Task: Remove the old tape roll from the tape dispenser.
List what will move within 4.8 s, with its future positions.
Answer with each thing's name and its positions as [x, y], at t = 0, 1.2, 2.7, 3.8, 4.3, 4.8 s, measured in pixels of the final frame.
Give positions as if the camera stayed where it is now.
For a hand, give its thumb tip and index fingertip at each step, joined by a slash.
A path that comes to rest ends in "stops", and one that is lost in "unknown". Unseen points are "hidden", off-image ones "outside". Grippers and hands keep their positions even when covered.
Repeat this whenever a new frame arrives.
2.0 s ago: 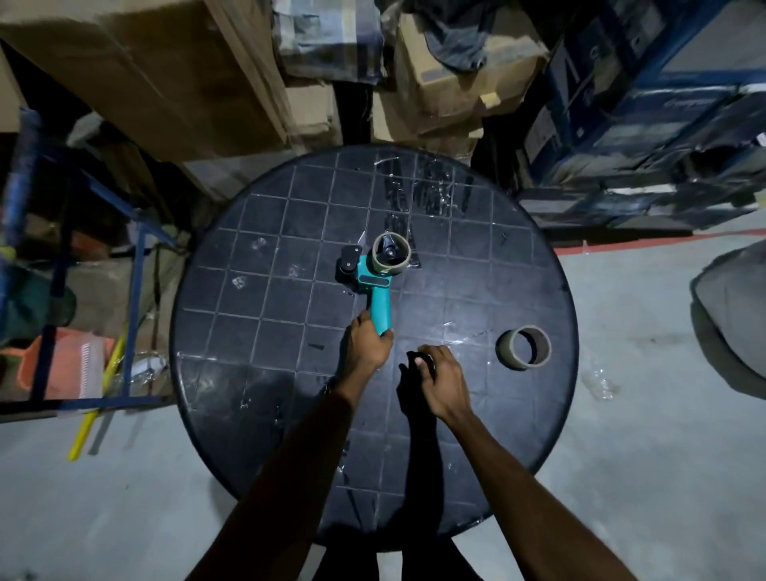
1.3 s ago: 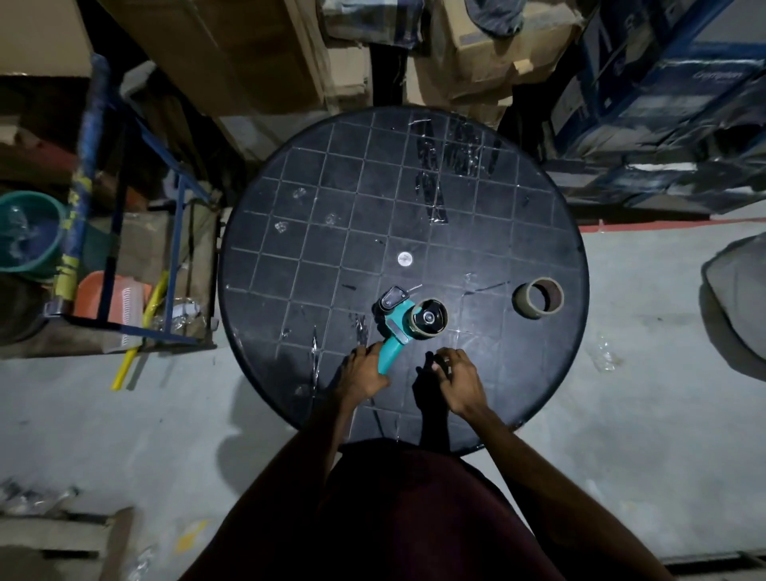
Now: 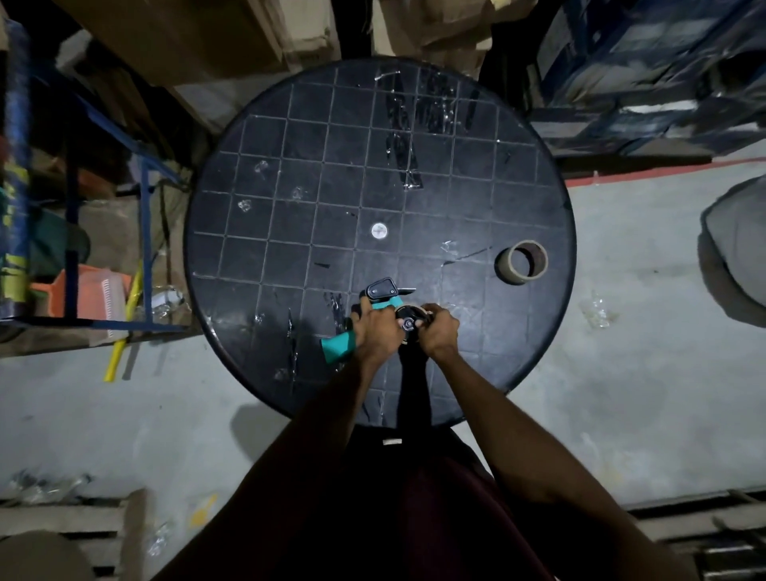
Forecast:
teal tape dispenser: [378, 313] [358, 275] [358, 260] [361, 297] stops
thin brown tape roll: [410, 321] [395, 279] [411, 260] [391, 305] [395, 301] [397, 300]
left hand: [401, 326]/[392, 321] [380, 314]/[380, 305] [354, 297]/[344, 287] [363, 323]/[345, 297] [389, 297]/[380, 298] [390, 299]/[378, 296]
right hand: [426, 327]/[421, 313] [398, 330]/[422, 283] [425, 282]/[452, 231] [396, 307]/[409, 320] [409, 298]/[404, 296] [409, 295]/[404, 291]

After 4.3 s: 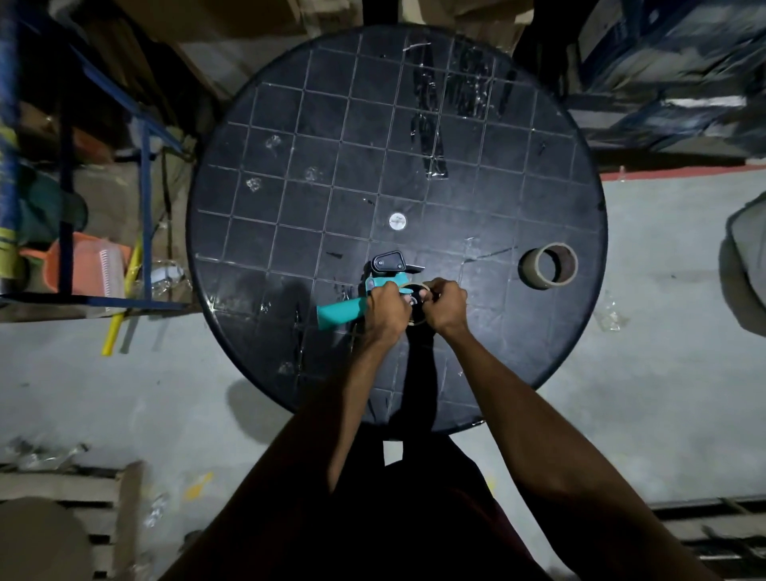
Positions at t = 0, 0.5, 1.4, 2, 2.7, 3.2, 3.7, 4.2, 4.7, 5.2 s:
teal tape dispenser: [376, 294] [374, 293] [377, 292] [375, 294] [384, 289] [387, 294] [392, 291] stops
left hand: [406, 296]/[395, 297] [406, 298]/[394, 295] [411, 295]/[400, 290] [408, 305]/[397, 296] [390, 309]/[371, 246] [375, 321]/[391, 257] [375, 321]/[391, 257] [377, 319]/[389, 255] [377, 318]/[388, 254] [372, 314]/[391, 255]
right hand: [427, 297]/[421, 295] [427, 295]/[421, 290] [432, 300]/[422, 290] [424, 306]/[425, 295] [412, 311]/[435, 282] [393, 333]/[402, 277] [374, 331]/[412, 276] [380, 333]/[408, 272] [383, 337]/[405, 276] [412, 321]/[434, 297]

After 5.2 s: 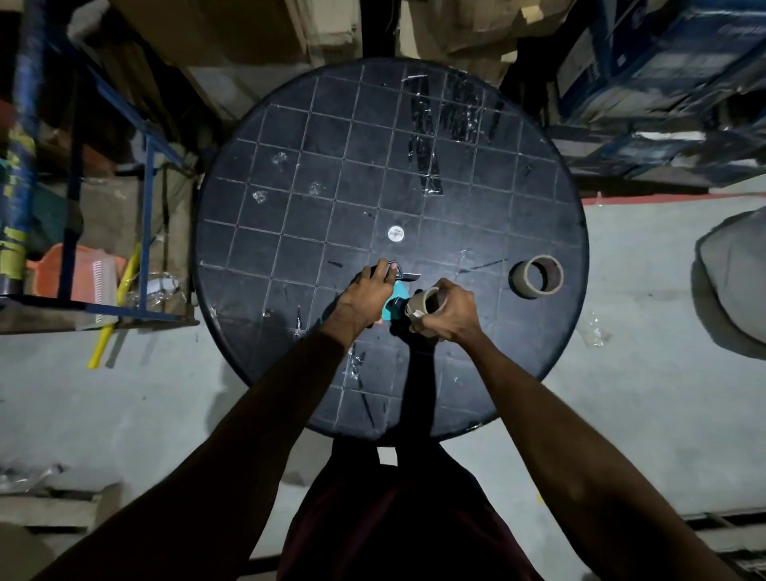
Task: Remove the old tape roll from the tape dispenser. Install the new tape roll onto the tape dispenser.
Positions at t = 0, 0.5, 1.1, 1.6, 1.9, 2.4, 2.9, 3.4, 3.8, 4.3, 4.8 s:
teal tape dispenser: [394, 302] [394, 299] [373, 310] [373, 310] [373, 310] [373, 310] [371, 304] [386, 304] [411, 307] [411, 302] [408, 299]
thin brown tape roll: [427, 308] [448, 310] [401, 275] [278, 286] [256, 281] [245, 277] stops
left hand: [372, 319]/[391, 263] [402, 302]/[397, 273] [370, 297]/[372, 274] [235, 321]/[242, 292] [191, 321]/[188, 297] [187, 320]/[187, 301] [306, 337]/[312, 319] [372, 338]/[358, 315] [401, 347]/[390, 327] [415, 341]/[396, 327] [409, 335]/[395, 324]
right hand: [412, 324]/[432, 302] [428, 339]/[454, 304] [396, 316]/[411, 246] [278, 321]/[268, 266] [247, 311]/[255, 265] [240, 301]/[257, 262] [337, 339]/[340, 306] [422, 349]/[422, 321] [446, 338]/[448, 310] [435, 331]/[448, 296] [428, 324]/[437, 293]

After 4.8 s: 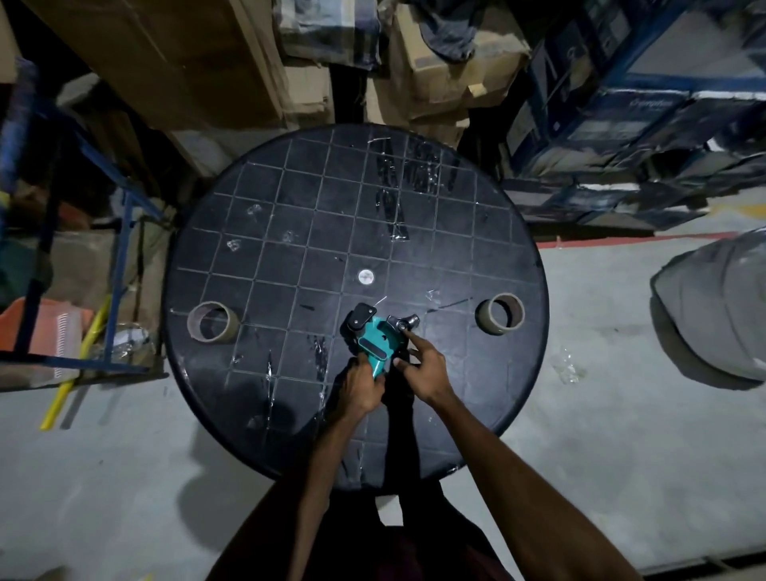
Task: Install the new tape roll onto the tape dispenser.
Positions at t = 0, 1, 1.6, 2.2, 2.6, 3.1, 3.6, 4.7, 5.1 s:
glossy tan tape roll: [500, 314] [494, 317] [450, 308] [398, 304] [392, 305] [392, 306] [409, 302] [409, 315] [406, 315]
left hand: [380, 375]/[366, 365] [404, 354]/[386, 339] [438, 339]/[446, 287] [385, 331]/[385, 288] [367, 295]/[376, 288] [367, 299]/[373, 293] [391, 288]/[401, 294] [411, 346]/[402, 291] [401, 339]/[402, 295]
right hand: [397, 363]/[406, 331] [495, 331]/[506, 301] [470, 331]/[472, 279] [400, 306]/[410, 289] [402, 315]/[397, 297] [408, 298]/[416, 293] [417, 291]/[435, 290] [417, 344]/[420, 299] [413, 341]/[416, 296]

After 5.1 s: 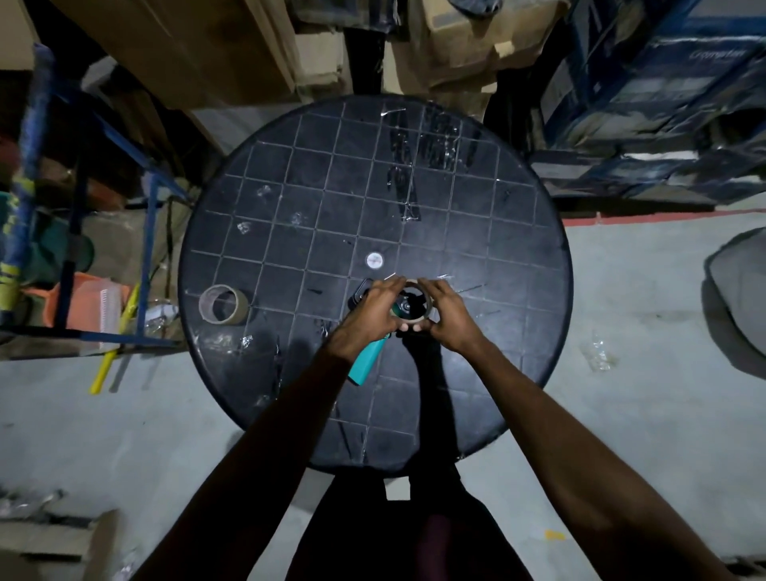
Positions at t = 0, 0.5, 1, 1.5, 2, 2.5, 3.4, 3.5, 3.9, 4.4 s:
right hand: [417, 330]/[422, 284] [416, 330]/[424, 282] [424, 330]/[427, 289] [420, 334]/[426, 290] [421, 333]/[426, 291] [423, 322]/[423, 295] [423, 328]/[429, 304] [426, 330]/[433, 312] [428, 329]/[431, 296] [426, 327]/[425, 289]

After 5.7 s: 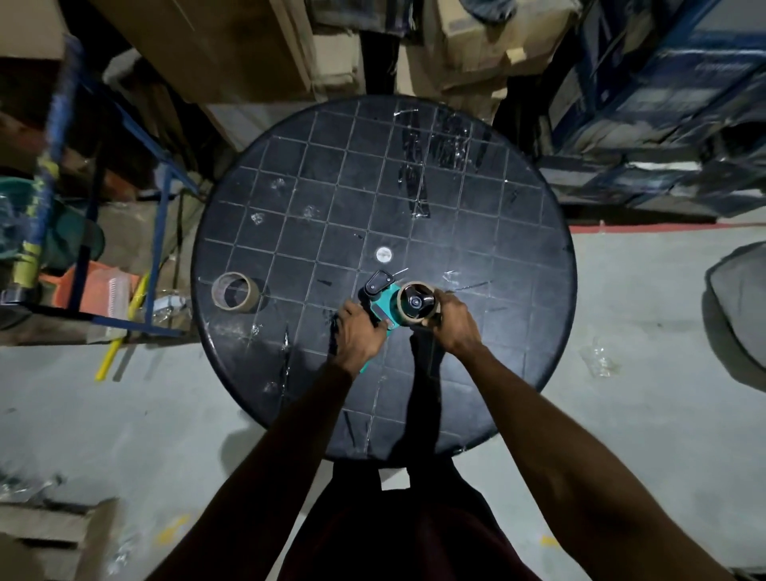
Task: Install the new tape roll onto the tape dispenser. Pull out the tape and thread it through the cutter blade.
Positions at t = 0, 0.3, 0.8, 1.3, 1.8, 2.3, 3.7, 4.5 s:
teal tape dispenser: [383, 308] [383, 309] [390, 271] [391, 201] [411, 160] [431, 178] [391, 288] [381, 287]
glossy tan tape roll: [416, 302] [417, 301] [420, 243] [430, 164] [460, 120] [464, 112] [390, 215] [386, 220]
left hand: [388, 324]/[362, 314] [391, 321]/[383, 331] [393, 281]/[394, 286] [390, 213]/[387, 214] [397, 214]/[416, 207] [378, 225]/[404, 201] [407, 239]/[359, 219] [401, 247]/[365, 226]
right hand: [417, 327]/[427, 295] [419, 326]/[425, 293] [424, 270]/[429, 243] [427, 203]/[438, 165] [393, 173]/[428, 128] [423, 204]/[457, 133] [420, 290]/[407, 208] [415, 289]/[406, 206]

